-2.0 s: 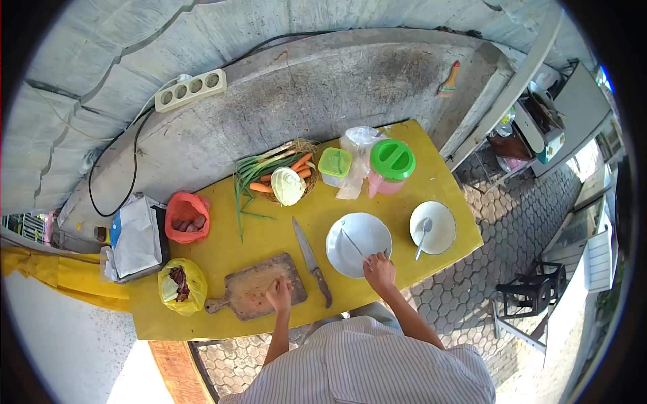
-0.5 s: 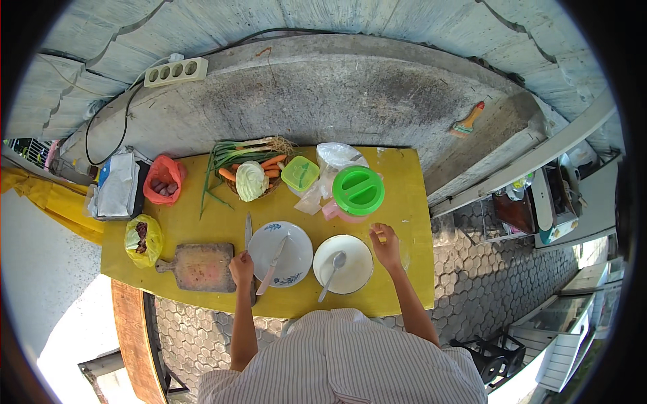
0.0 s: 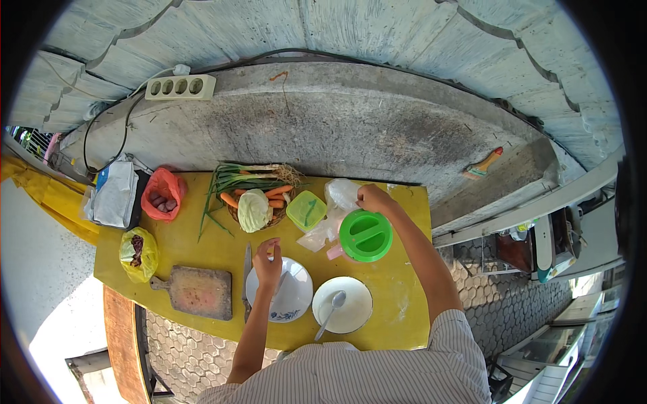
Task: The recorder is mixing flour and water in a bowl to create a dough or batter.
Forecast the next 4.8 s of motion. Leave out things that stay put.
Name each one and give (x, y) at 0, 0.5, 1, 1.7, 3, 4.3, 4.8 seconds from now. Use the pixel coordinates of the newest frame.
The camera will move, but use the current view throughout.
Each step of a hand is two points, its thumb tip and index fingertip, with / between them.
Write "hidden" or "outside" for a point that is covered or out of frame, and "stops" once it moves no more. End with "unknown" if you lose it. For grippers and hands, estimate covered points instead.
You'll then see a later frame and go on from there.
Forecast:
clear plastic bag of flour: (344, 195) (346, 194) (344, 198) (352, 201) (418, 299) (397, 309) (398, 303)
metal flour scooping spoon: hidden hidden hidden hidden (419, 295) (399, 311) (403, 316)
left hand: (276, 245)/(277, 240) (317, 193)/(319, 189) (314, 199)/(316, 195) (346, 186)/(341, 179) (411, 281)/(411, 281) (399, 291)/(395, 285) (411, 277)/(403, 274)
right hand: (359, 203)/(361, 202) (373, 191)/(363, 184) (365, 199)/(362, 202) (371, 201)/(371, 206) (429, 299)/(426, 302) (404, 317)/(400, 319) (408, 320)/(403, 323)

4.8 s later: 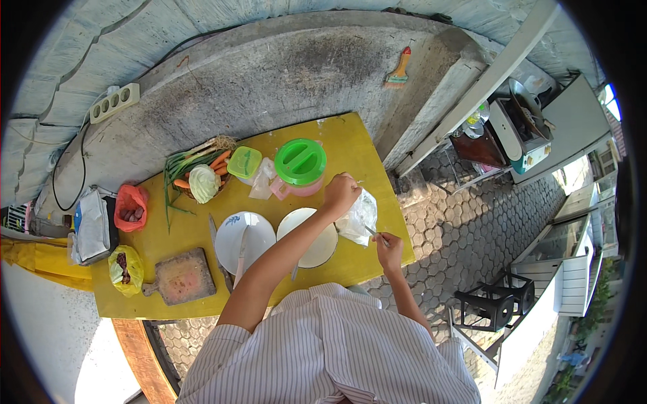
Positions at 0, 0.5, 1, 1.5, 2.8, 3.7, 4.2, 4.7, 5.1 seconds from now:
metal flour scooping spoon: (373, 232) (370, 229) (368, 236) (369, 222) (373, 217) (359, 232) (364, 232) (368, 226) (367, 224)
left hand: (363, 190)/(355, 190) (354, 198)/(347, 196) (358, 206)/(362, 209) (350, 186)/(350, 185) (345, 182)/(350, 180) (354, 193)/(362, 194) (355, 193)/(364, 194) (350, 191)/(359, 191) (341, 189)/(351, 187)
right hand: (379, 235)/(376, 240) (377, 233)/(375, 236) (375, 239)/(372, 242) (385, 232)/(383, 236) (386, 242)/(385, 231) (363, 243)/(363, 239) (372, 236)/(370, 241) (380, 233)/(380, 240) (385, 237)/(382, 242)

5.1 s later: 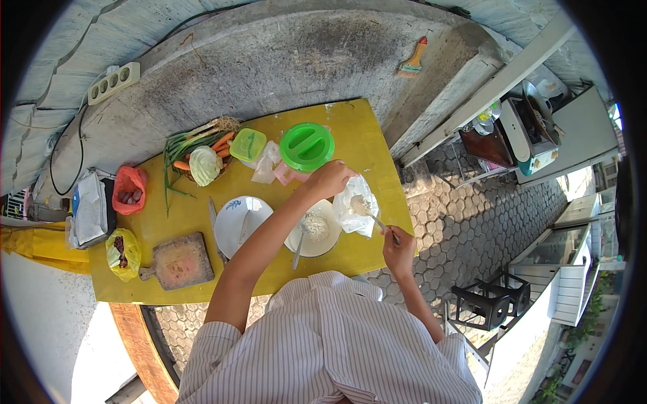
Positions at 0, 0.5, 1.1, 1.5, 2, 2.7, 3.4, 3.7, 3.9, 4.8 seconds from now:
metal flour scooping spoon: (372, 215) (331, 230) (370, 214) (363, 218) (369, 217) (357, 229) (358, 219) (364, 216) (365, 208) (370, 214)
right hand: (390, 230)/(387, 235) (349, 248)/(344, 236) (382, 238)/(383, 225) (366, 225)/(365, 223) (381, 229)/(376, 230) (374, 245)/(370, 244) (370, 248)/(368, 235) (373, 236)/(373, 226) (370, 227)/(371, 219) (381, 229)/(379, 230)

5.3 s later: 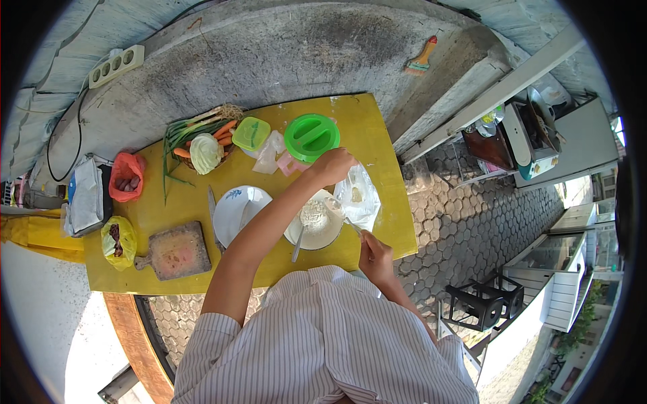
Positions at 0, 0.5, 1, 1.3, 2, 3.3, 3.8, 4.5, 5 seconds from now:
clear plastic bag of flour: (357, 197) (357, 197) (359, 201) (360, 208) (360, 202) (357, 198) (360, 205) (362, 204) (363, 210)
metal flour scooping spoon: (346, 219) (343, 221) (366, 204) (367, 220) (375, 219) (376, 212) (364, 210) (374, 215) (375, 215)
left hand: (347, 165)/(358, 165) (347, 166)/(357, 165) (358, 174)/(362, 170) (365, 184)/(367, 183) (363, 174)/(364, 174) (353, 165)/(357, 165) (366, 180)/(369, 180) (368, 175)/(370, 176) (371, 185)/(371, 187)
right hand: (365, 239)/(363, 233) (363, 246)/(359, 234) (375, 221)/(375, 220) (368, 225)/(367, 229) (384, 229)/(380, 231) (385, 237)/(386, 231) (367, 219)/(369, 220) (385, 226)/(379, 231) (367, 222)/(367, 227)

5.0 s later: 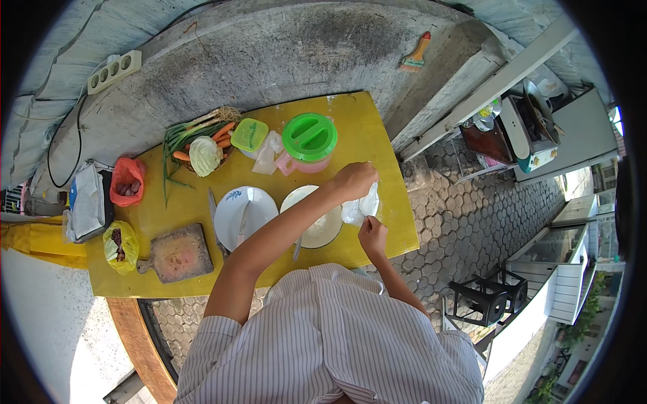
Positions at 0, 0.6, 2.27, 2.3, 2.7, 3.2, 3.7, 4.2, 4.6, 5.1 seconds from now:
clear plastic bag of flour: (361, 206) (360, 199) (367, 196) (369, 195) (398, 126) (305, 94) (295, 96) stops
metal flour scooping spoon: (374, 211) (375, 211) (376, 194) (379, 193) (404, 127) hidden hidden hidden hidden hidden
left hand: (368, 181)/(368, 183) (362, 168)/(364, 170) (377, 166)/(375, 166) (381, 166)/(379, 165) (393, 93)/(392, 96) (289, 71)/(290, 73) (232, 119)/(233, 120) (243, 167)/(231, 150) (259, 168)/(242, 149) (265, 166)/(242, 148)
right hand: (367, 218)/(367, 223) (385, 221)/(381, 224) (389, 206)/(396, 196) (395, 207)/(404, 197) (422, 223)/(426, 217) (415, 215)/(417, 209) (368, 186)/(371, 190) (245, 152)/(249, 121) (251, 156)/(261, 126) (236, 149)/(258, 129)

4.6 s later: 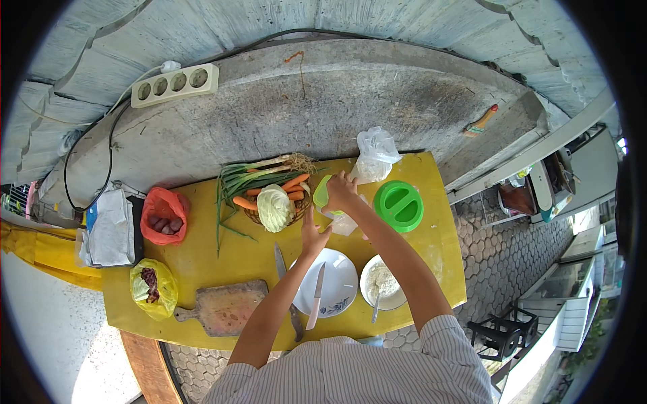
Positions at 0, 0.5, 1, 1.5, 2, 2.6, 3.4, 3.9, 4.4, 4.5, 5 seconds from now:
lime green square lid: (326, 194) (332, 197) (343, 193) (353, 190) stops
small blue plastic spoon: hidden hidden hidden hidden (363, 183) (340, 202) (334, 206) hidden hidden hidden hidden
left hand: (331, 225)/(313, 203) (340, 225)/(316, 203) (339, 230)/(316, 207) (331, 236)/(315, 215) (342, 213)/(336, 209) (326, 209)/(324, 204) (326, 210)/(324, 204) (323, 219)/(323, 209) (303, 236)/(303, 225) (299, 243)/(299, 233) (291, 267)/(290, 259)
right hand: (325, 213)/(335, 181) (322, 209)/(340, 188) (341, 194)/(342, 189) (352, 202)/(350, 201) (367, 185)/(367, 184) (350, 210)/(348, 206) (346, 216)/(345, 216) (374, 270)/(371, 263) (373, 320)/(371, 311) (372, 318)/(372, 309) (385, 311)/(385, 305)

